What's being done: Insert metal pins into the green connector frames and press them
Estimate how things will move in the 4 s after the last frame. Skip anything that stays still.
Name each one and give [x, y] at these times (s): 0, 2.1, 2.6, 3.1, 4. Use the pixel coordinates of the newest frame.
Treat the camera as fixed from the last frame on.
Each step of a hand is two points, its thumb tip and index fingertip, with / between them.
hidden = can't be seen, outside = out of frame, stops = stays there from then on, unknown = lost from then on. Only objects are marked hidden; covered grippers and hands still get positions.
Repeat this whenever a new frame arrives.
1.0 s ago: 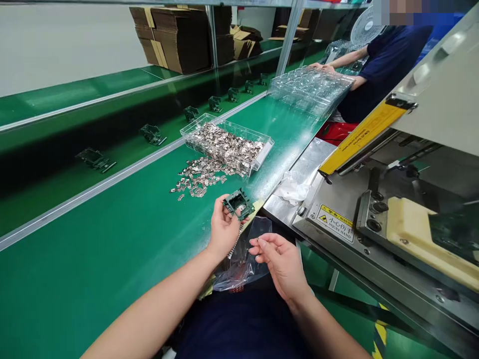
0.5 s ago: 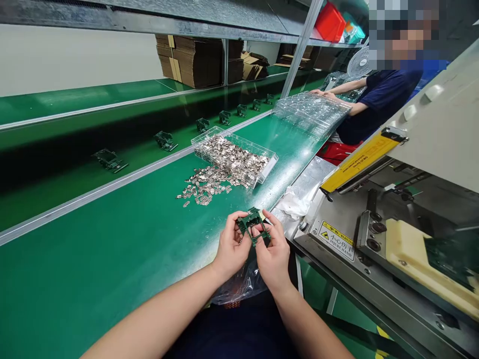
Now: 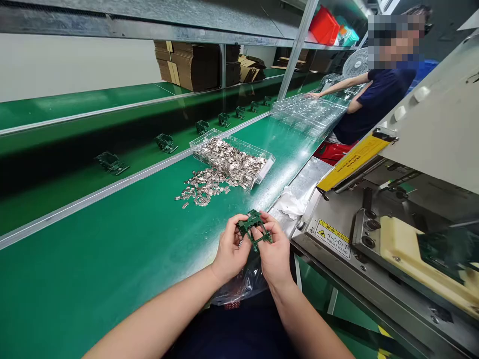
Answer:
green connector frame: [448, 255] [307, 255] [277, 239] [68, 181] [85, 173]
left hand: [252, 233]/[248, 220] [311, 271]/[317, 243] [265, 254]/[276, 227] [71, 178]/[44, 174] outside

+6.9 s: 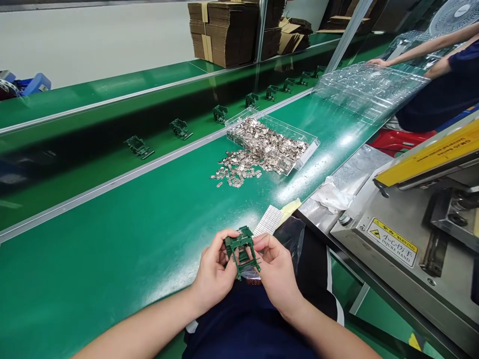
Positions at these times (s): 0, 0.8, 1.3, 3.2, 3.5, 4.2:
green connector frame: [242, 250] [236, 232] [258, 233] [256, 227] [255, 226] [207, 219]
strip of metal pins: [268, 221] [268, 227] hidden hidden hidden [286, 263]
left hand: [241, 251]/[239, 239] [239, 237]/[232, 224] [262, 236]/[252, 225] [264, 235]/[254, 223] [264, 236]/[254, 223] [217, 226]/[203, 219]
right hand: [245, 250]/[255, 253] [274, 224]/[274, 210] [268, 240]/[274, 229] unknown

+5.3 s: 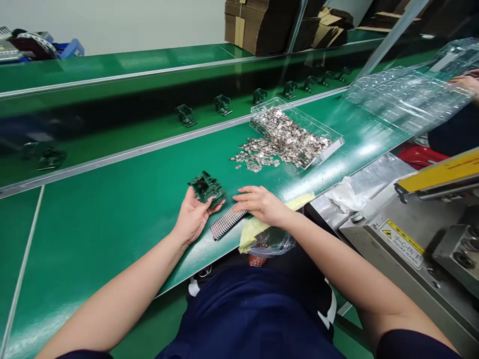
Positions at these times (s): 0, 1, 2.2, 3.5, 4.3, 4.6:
green connector frame: [207, 188] [285, 189] [273, 182] [272, 186] [293, 205] [293, 206]
strip of metal pins: [228, 220] [264, 222] [268, 218] [268, 220] [256, 201] [256, 201]
left hand: [217, 196]/[206, 189] [278, 193]/[282, 181] [276, 187]/[271, 177] [272, 191]/[268, 176] [291, 208]/[289, 194] [293, 209]/[290, 196]
right hand: [245, 205]/[234, 211] [267, 234]/[263, 237] [278, 226]/[274, 235] [292, 224]/[279, 228] [295, 208]/[292, 208] [292, 206]/[293, 211]

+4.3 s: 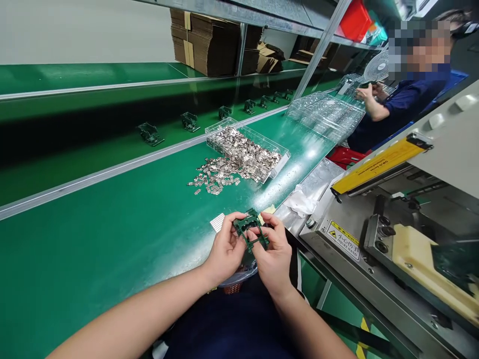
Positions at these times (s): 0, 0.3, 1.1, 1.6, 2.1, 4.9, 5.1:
green connector frame: hidden hidden [448, 265] [448, 265] [434, 263] [135, 175] [108, 157]
green connector frame: [251, 229] [251, 230] [301, 253] outside outside hidden hidden
left hand: [249, 232]/[245, 218] [250, 234]/[246, 220] [315, 261]/[295, 239] [467, 310]/[470, 254] [423, 247]/[465, 237] [134, 169]/[130, 168] [107, 153]/[101, 154]
right hand: [252, 232]/[250, 232] [250, 231]/[252, 235] [307, 278]/[318, 239] outside outside unknown

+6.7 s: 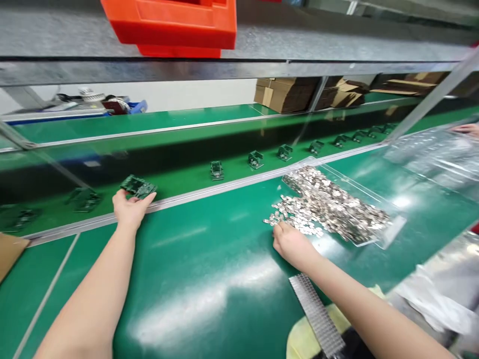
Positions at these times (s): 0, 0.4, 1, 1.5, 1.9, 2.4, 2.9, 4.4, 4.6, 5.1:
green connector frame: [138, 187] [252, 261] [320, 335] [322, 340] [317, 346] outside [338, 315] [363, 291] [367, 322] [370, 348]
strip of metal pins: [317, 314] [317, 314] [317, 314] [317, 314] [317, 314] [317, 314] [335, 342] [326, 325] [336, 341] [319, 291]
left hand: [163, 193]/[145, 188] [266, 280]/[246, 252] outside/[314, 314] [323, 354]/[314, 320] [318, 348]/[307, 319] outside/[319, 334] [350, 328]/[332, 299] [377, 306]/[350, 274] [375, 327]/[351, 295] [364, 351]/[359, 322]
right hand: [280, 236]/[276, 239] [316, 280]/[308, 279] [336, 346]/[345, 334] [325, 342]/[338, 338] [332, 350]/[337, 342] outside outside/[370, 355] outside/[373, 358] outside/[393, 357] [370, 347]/[374, 358]

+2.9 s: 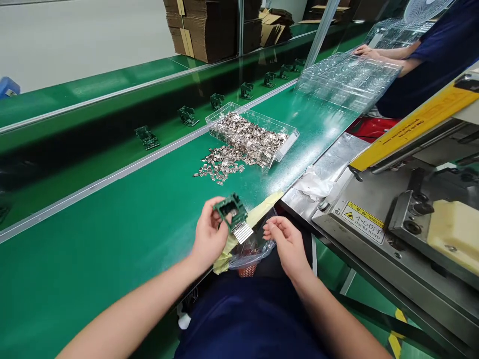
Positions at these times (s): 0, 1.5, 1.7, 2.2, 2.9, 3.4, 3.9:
green connector frame: hidden hidden hidden hidden outside outside [443, 236]
green connector frame: [231, 211] [251, 191] [246, 207] [248, 220] [291, 254] hidden outside
strip of metal pins: [242, 230] [243, 225] [246, 230] [236, 207] [236, 207] [236, 207] hidden
left hand: [237, 215]/[229, 204] [255, 195]/[246, 183] [248, 207]/[241, 195] [244, 224]/[241, 209] [279, 252]/[277, 224] outside [366, 219]/[352, 191]
right hand: [263, 224]/[262, 227] [267, 228]/[265, 228] [265, 219]/[263, 219] [247, 220]/[250, 225] [311, 297]/[311, 235] unknown

